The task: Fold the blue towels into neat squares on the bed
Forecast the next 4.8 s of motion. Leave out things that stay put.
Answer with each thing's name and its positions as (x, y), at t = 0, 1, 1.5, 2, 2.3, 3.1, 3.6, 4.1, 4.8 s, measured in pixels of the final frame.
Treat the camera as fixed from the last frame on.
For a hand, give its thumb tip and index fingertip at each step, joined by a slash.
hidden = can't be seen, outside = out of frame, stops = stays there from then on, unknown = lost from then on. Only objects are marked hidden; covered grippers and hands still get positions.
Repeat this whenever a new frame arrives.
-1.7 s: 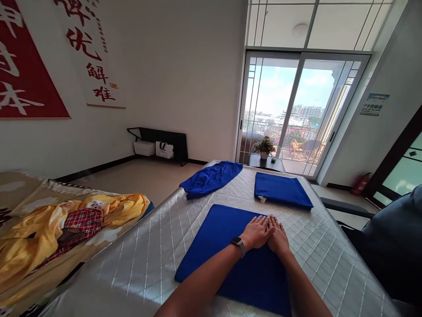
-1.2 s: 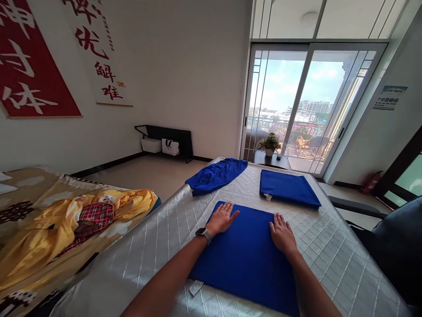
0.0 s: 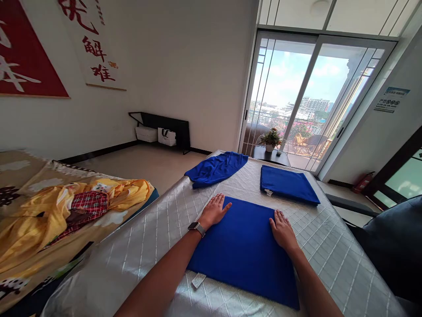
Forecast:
left hand: (230, 203)/(225, 196) (281, 225)/(278, 214) (250, 213)/(247, 204) (234, 205)/(227, 197) (233, 205)/(227, 197) (233, 205)/(227, 197) (274, 227)/(269, 214) (246, 220)/(243, 209) (232, 213)/(226, 201)

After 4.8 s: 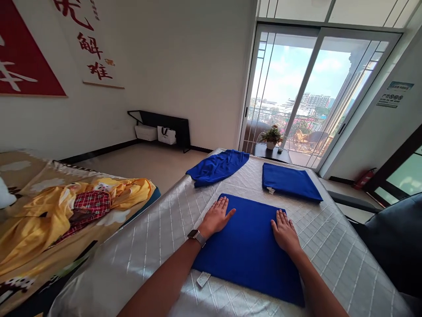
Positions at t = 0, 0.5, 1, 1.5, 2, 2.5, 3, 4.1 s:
left hand: (234, 211)/(228, 200) (234, 211)/(228, 200) (235, 210)/(228, 199) (269, 233)/(264, 216) (277, 242)/(272, 223) (225, 219)/(221, 207) stops
right hand: (273, 222)/(278, 212) (275, 226)/(279, 215) (273, 231)/(278, 220) (274, 230)/(278, 218) (274, 232)/(278, 220) (273, 232)/(278, 219) (273, 232)/(278, 220) (273, 245)/(280, 231)

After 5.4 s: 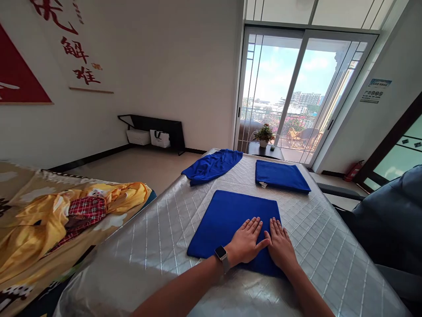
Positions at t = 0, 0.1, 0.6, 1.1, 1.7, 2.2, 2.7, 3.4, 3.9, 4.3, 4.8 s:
left hand: (267, 242)/(264, 223) (257, 241)/(254, 222) (219, 228)/(214, 213) (220, 229)/(214, 213) (219, 229)/(214, 212) (244, 238)/(242, 218) (276, 260)/(274, 235) (212, 239)/(209, 219) unknown
right hand: (266, 235)/(269, 222) (266, 234)/(270, 221) (266, 234)/(271, 221) (266, 234)/(272, 221) (265, 248)/(272, 233) (265, 249)/(271, 233) (268, 254)/(267, 236) (267, 251)/(272, 234) (267, 250)/(273, 234) (268, 252)/(273, 235) (267, 271)/(274, 251)

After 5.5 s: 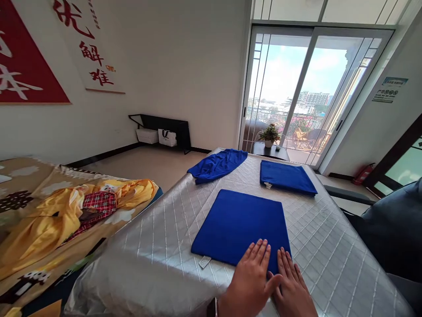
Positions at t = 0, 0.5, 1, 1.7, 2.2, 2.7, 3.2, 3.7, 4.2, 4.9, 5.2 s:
left hand: (275, 276)/(271, 246) (282, 283)/(277, 251) (206, 256)/(204, 232) (208, 254)/(202, 231) (207, 253)/(203, 230) (223, 249)/(221, 225) (270, 244)/(265, 224) (226, 226)/(223, 210) (223, 224)/(219, 209) stops
right hand: (273, 277)/(275, 256) (272, 278)/(275, 256) (268, 275)/(277, 253) (269, 275)/(278, 254) (272, 246)/(277, 230) (270, 246)/(277, 231) (270, 248)/(274, 234) (270, 247)/(276, 232) (270, 248)/(276, 232) (271, 243)/(278, 228) (272, 221)/(277, 211)

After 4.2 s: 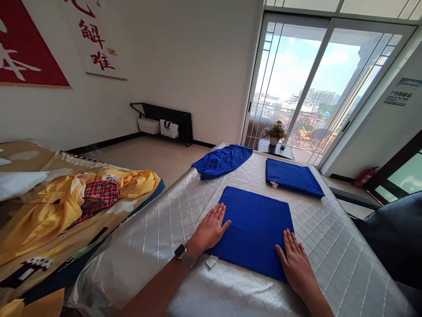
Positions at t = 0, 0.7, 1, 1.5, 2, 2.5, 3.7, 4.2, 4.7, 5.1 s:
left hand: (230, 223)/(226, 207) (230, 222)/(226, 207) (231, 222)/(226, 207) (230, 222)/(227, 206) (263, 228)/(258, 211) (268, 222)/(262, 208) (234, 206)/(228, 195) (234, 206)/(228, 195) (235, 206)/(229, 194) (265, 211)/(261, 199)
right hand: (278, 249)/(284, 233) (279, 244)/(285, 229) (281, 222)/(285, 212) (277, 222)/(282, 212) (277, 222)/(282, 212) (277, 222)/(282, 212) (276, 221)/(280, 211) (275, 209)/(279, 201) unknown

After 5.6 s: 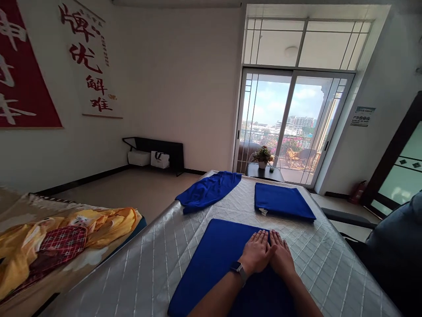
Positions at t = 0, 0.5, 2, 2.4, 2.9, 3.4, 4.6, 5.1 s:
left hand: (273, 246)/(269, 233) (224, 228)/(218, 220) (224, 230)/(219, 219) (223, 230)/(219, 220) (223, 230)/(219, 219) (223, 230)/(219, 219) (277, 247)/(272, 233) (228, 232)/(224, 222)

